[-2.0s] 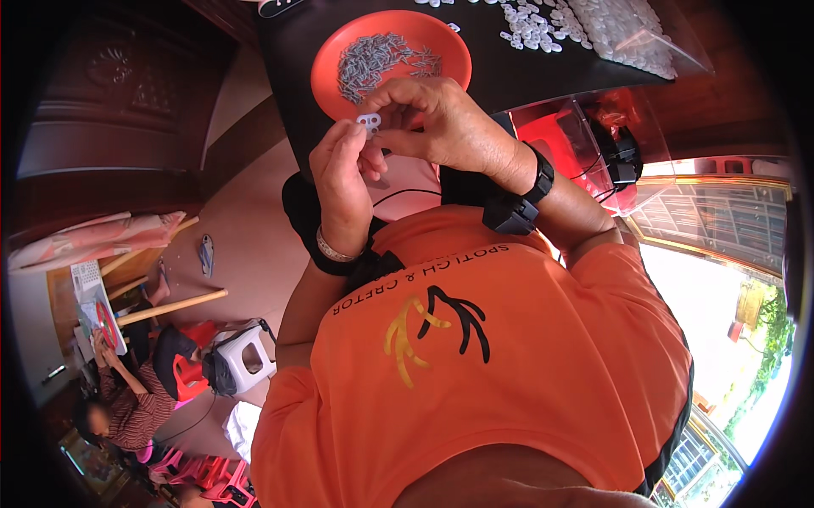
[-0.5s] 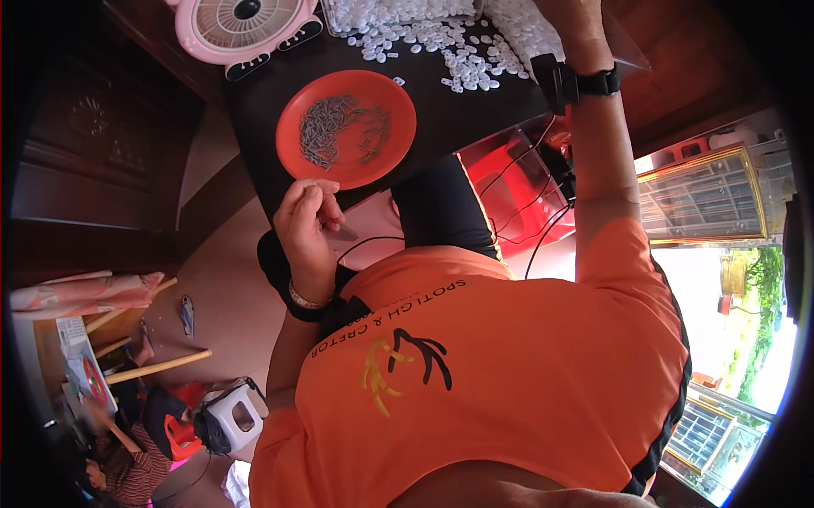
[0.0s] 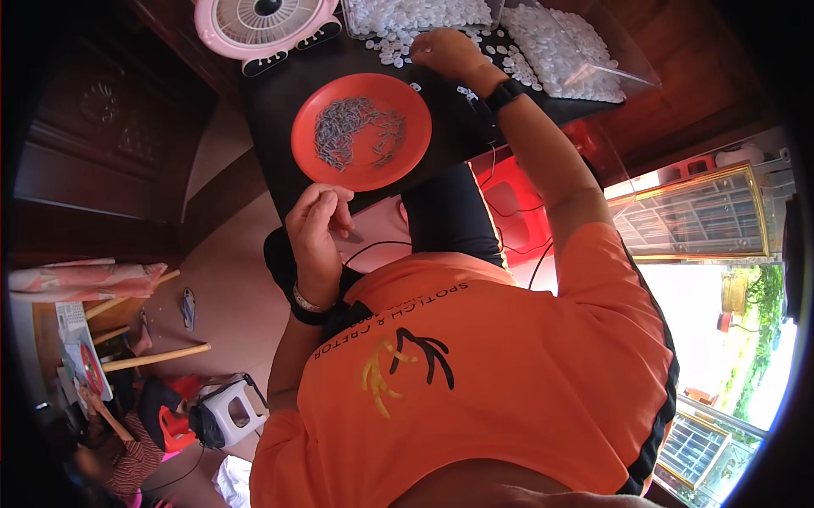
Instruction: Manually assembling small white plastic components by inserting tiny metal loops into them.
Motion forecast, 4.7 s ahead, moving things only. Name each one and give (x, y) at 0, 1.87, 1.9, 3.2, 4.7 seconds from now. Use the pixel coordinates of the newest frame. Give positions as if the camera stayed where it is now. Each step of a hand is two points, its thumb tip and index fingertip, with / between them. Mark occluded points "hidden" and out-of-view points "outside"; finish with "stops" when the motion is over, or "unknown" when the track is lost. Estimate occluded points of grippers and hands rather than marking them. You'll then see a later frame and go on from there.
white plastic base piece: hidden (336, 185) (336, 184) (363, 125) (349, 150)
left hand: (324, 192)/(346, 199) (331, 186)/(340, 197) (332, 184)/(341, 195) (363, 128)/(362, 131) (347, 149)/(351, 163)
right hand: (414, 56)/(415, 51) (370, 120)/(371, 114) (372, 119)/(373, 112) (355, 107)/(352, 116) (363, 135)/(359, 139)

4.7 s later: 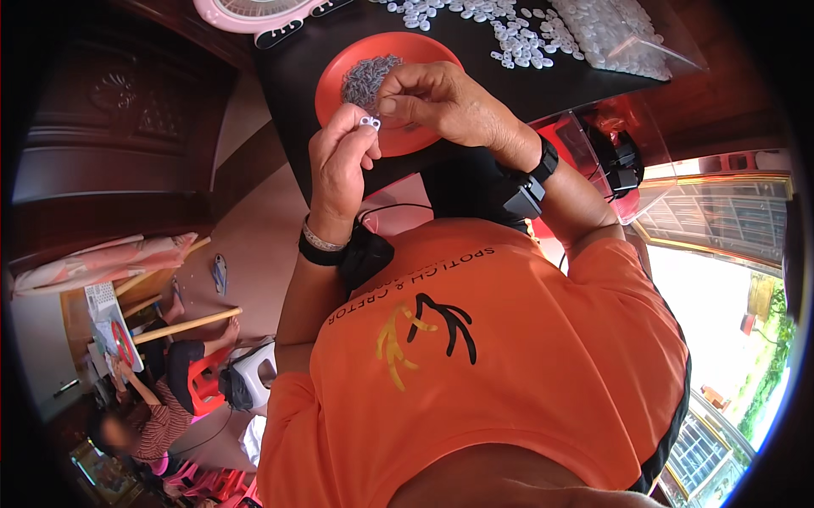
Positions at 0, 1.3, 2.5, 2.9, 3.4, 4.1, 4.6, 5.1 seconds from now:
white plastic base piece: (370, 123) (366, 141) (366, 147) (370, 149) (372, 145) (373, 154) (378, 155) hidden
white oval plastic cap: hidden hidden (371, 126) (369, 133) (367, 136) (373, 150) (378, 152) hidden
tiny metal loop: (376, 112) (370, 133) (368, 138) (370, 141) hidden hidden hidden hidden
left hand: (368, 123)/(373, 137) (362, 143)/(366, 160) (363, 148)/(368, 164) (368, 150)/(372, 166) (364, 145)/(378, 150) (352, 145)/(376, 147) (357, 149)/(378, 160) (360, 152)/(377, 150)
right hand: (385, 107)/(381, 111) (415, 22)/(426, 16) (378, 117)/(363, 115) (376, 128)/(363, 125) (381, 159)/(366, 138) (379, 172)/(365, 140) (381, 168)/(375, 150) unknown

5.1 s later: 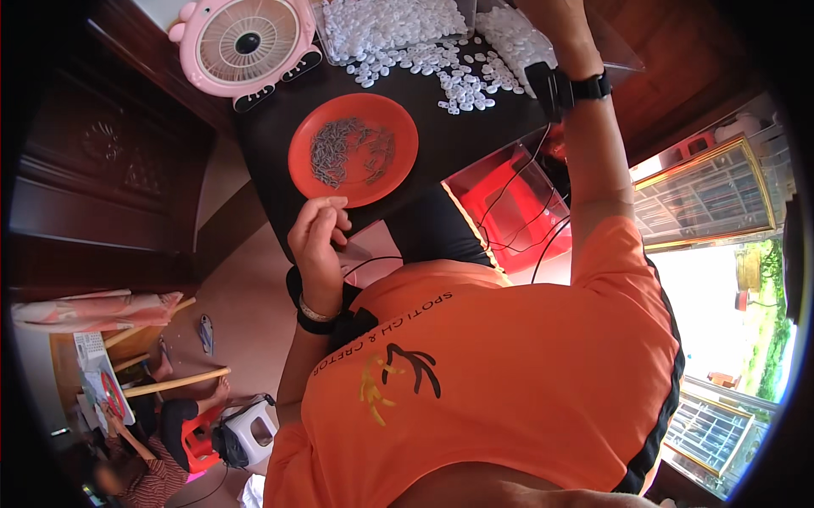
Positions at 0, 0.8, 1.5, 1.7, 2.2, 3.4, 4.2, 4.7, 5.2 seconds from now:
white plastic base piece: hidden hidden hidden (336, 204) (327, 210) (315, 228) (319, 225) (325, 211) (334, 214)
left hand: (327, 206)/(341, 204) (341, 226)/(340, 216) (329, 183)/(348, 190) (323, 201)/(340, 211) (326, 211)/(340, 218) (311, 232)/(320, 243) (317, 228)/(325, 238) (323, 213)/(332, 222) (329, 215)/(335, 229)
right hand: outside (396, 110)/(397, 101) (341, 182)/(336, 180) (346, 205)/(334, 202) (342, 216)/(334, 208) (370, 155)/(366, 149) (362, 164)/(359, 156) (336, 181)/(335, 184) (326, 197)/(339, 206)

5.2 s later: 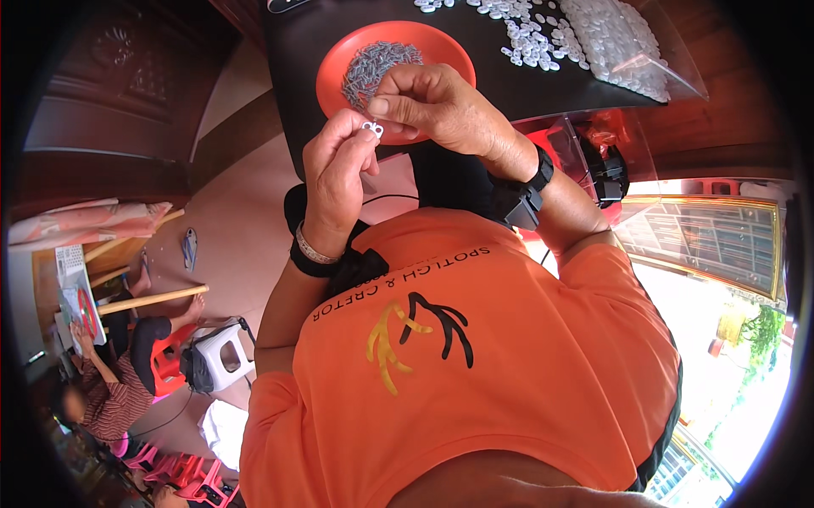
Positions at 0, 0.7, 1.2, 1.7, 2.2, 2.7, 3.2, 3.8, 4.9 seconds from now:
white plastic base piece: (373, 130) (374, 123) (375, 118) (371, 134) (373, 135) (369, 133) (367, 109) (374, 115) (376, 119)
white oval plastic cap: hidden hidden hidden hidden hidden hidden (373, 100) (387, 87) (377, 106)
left hand: (367, 129)/(369, 147) (379, 132)/(382, 143) (372, 117)/(373, 136) (367, 131)/(367, 150) (367, 135)/(366, 154) (362, 136)/(365, 150) (353, 109)/(371, 119) (366, 113)/(373, 131) (369, 116)/(372, 134)
right hand: (370, 108)/(380, 121) (377, 123)/(389, 117) (397, 90)/(390, 96) (438, 13)/(436, 7) (426, 8)/(430, 4) outside (385, 100)/(367, 92) (393, 84)/(382, 82) (383, 104)/(376, 101)

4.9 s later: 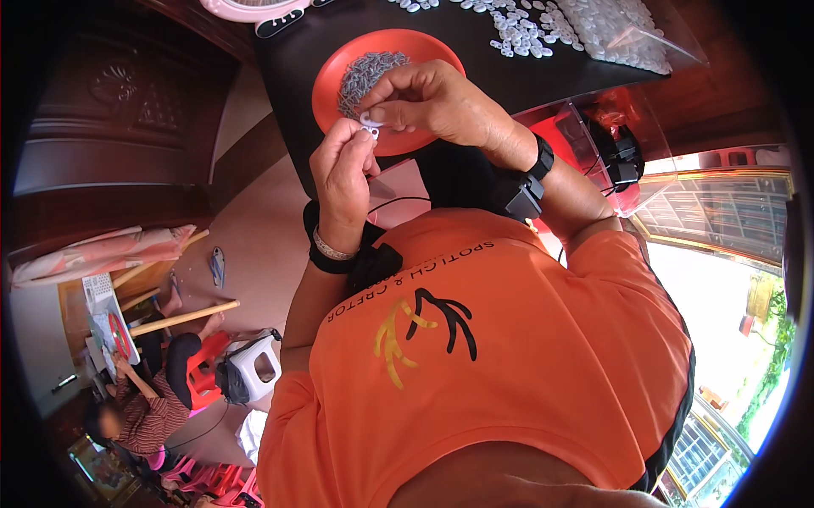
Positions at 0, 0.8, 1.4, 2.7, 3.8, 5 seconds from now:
white plastic base piece: (371, 132) (379, 136) (378, 143) (391, 153) (390, 161) hidden
white oval plastic cap: (370, 119) (377, 130) (378, 142) (391, 152) (389, 160) hidden
left hand: (364, 130)/(370, 147) (366, 129)/(383, 135) (358, 137)/(381, 144) (375, 146)/(388, 164) (363, 152)/(380, 169) (368, 152)/(387, 168)
right hand: (374, 117)/(368, 115) (383, 152)/(367, 123) (379, 161)/(371, 138) (399, 165)/(388, 142) (388, 181)/(383, 151) (500, 42)/(498, 37)

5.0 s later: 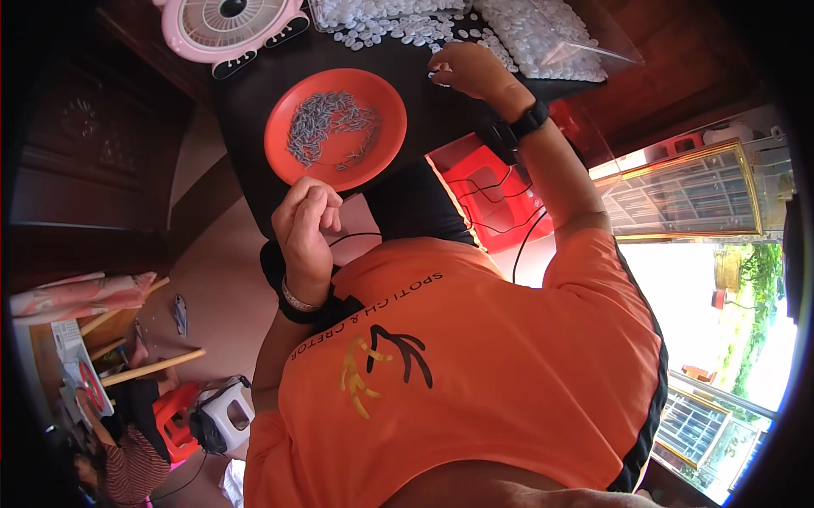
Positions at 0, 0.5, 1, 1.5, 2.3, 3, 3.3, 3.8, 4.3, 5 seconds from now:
white plastic base piece: hidden hidden hidden hidden (314, 196) (314, 196) (315, 197) (313, 175) (322, 175) hidden
tiny metal loop: hidden hidden hidden hidden hidden hidden hidden (338, 135) (319, 166) hidden
left hand: (317, 188)/(335, 203) (321, 187)/(339, 204) (326, 177)/(354, 182) (328, 185)/(354, 189) (307, 199)/(316, 213) (308, 199)/(317, 211) (309, 199)/(318, 212) (308, 177)/(323, 187) (318, 175)/(328, 188) (326, 180)/(329, 200)
right hand: (438, 73)/(436, 68) (423, 58)/(425, 56) (352, 178)/(345, 169) (351, 200)/(345, 189) (335, 139)/(327, 139) (338, 143)/(330, 143) (333, 143)/(328, 138) (342, 128)/(342, 134) (324, 160)/(327, 167) (326, 169)/(333, 168)

